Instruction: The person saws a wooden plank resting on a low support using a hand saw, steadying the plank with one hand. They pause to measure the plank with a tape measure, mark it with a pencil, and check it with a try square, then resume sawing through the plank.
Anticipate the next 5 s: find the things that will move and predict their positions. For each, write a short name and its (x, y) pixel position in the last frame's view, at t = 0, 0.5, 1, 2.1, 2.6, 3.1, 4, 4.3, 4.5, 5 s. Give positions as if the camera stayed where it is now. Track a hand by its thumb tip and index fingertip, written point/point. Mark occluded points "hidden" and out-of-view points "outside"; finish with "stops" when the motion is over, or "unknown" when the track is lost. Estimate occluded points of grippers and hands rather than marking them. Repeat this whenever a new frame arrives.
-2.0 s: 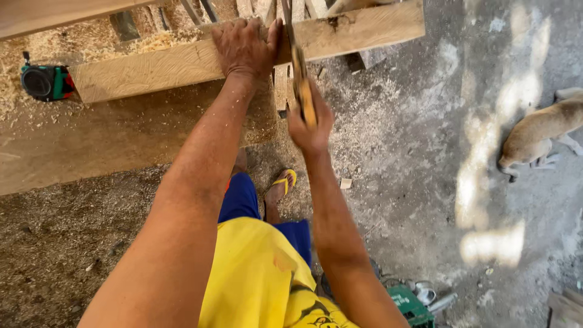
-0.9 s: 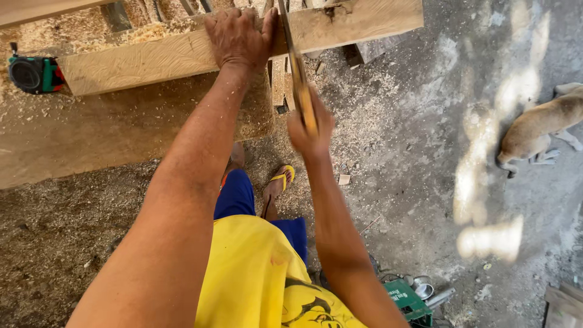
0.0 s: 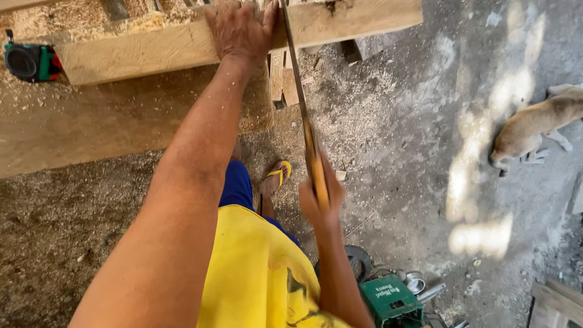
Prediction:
hand saw with wooden handle: (304, 114) (292, 41) (288, 11) (295, 61) (306, 124) (313, 157) (287, 15) (311, 158) (294, 45) (302, 117)
right hand: (311, 173)/(321, 144) (296, 97)/(303, 68) (290, 72)/(296, 42) (301, 107)/(307, 78) (316, 173)/(324, 143) (321, 212)/(329, 182) (287, 65)/(295, 35) (317, 212)/(328, 184) (296, 103)/(308, 76) (311, 169)/(319, 141)

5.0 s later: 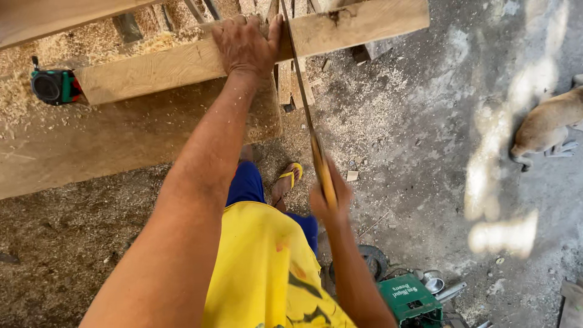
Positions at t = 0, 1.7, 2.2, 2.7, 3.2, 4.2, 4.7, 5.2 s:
hand saw with wooden handle: (310, 123) (316, 162) (308, 119) (295, 54) (295, 34) (309, 121) (315, 162) (313, 142)
left hand: (280, 16)/(257, 30) (278, 13)/(256, 15) (278, 10)/(253, 9) (281, 8)/(259, 12) (282, 9)/(257, 20) stops
right hand: (321, 174)/(328, 146) (327, 221)/(336, 195) (313, 168)/(325, 142) (295, 92)/(307, 66) (289, 67)/(296, 37) (318, 171)/(329, 145) (324, 212)/(335, 185) (316, 183)/(330, 157)

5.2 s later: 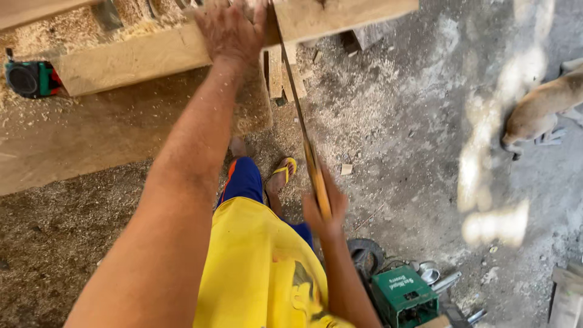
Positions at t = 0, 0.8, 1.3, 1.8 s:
hand saw with wooden handle: (304, 132) (305, 129) (309, 158) (303, 119)
right hand: (309, 174)/(322, 146) (317, 182)/(325, 152) (321, 219)/(327, 189) (310, 173)/(318, 145)

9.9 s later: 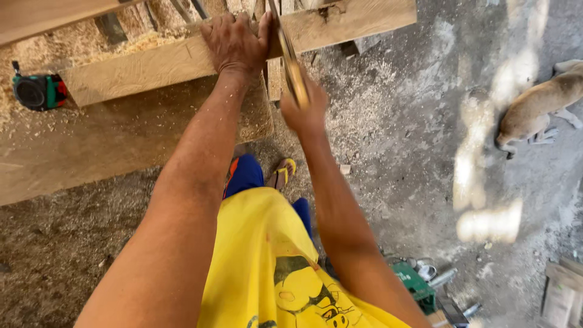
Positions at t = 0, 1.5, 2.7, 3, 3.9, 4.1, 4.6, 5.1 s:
hand saw with wooden handle: (286, 47) (298, 104) (295, 93) (295, 88) (293, 85) (308, 154) (299, 118) (287, 65)
left hand: (271, 10)/(249, 28) (269, 8)/(249, 22) (266, 2)/(246, 5) (269, 11)/(249, 28) unknown
right hand: (293, 93)/(298, 63) (300, 148)/(314, 122) (296, 140)/(308, 112) (302, 133)/(309, 105) (294, 132)/(309, 102) (317, 210)/(323, 179) (306, 169)/(316, 139) (289, 116)/(298, 86)

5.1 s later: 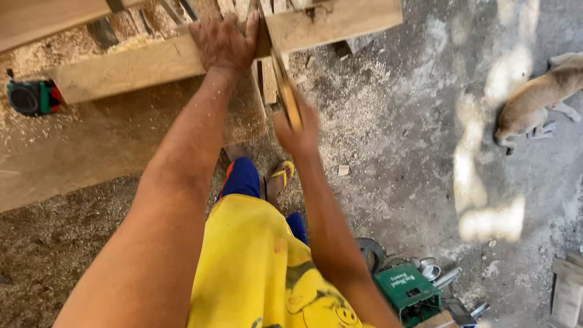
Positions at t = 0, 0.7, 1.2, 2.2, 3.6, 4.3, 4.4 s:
hand saw with wooden handle: (278, 64) (292, 121) (273, 47) (285, 78) (274, 46) (281, 83) (295, 142)
right hand: (282, 115)/(289, 85) (302, 173)/(310, 144) (275, 95)/(285, 64) (289, 123)/(298, 93) (277, 92)/(286, 63) (287, 136)/(295, 108) (302, 192)/(309, 163)

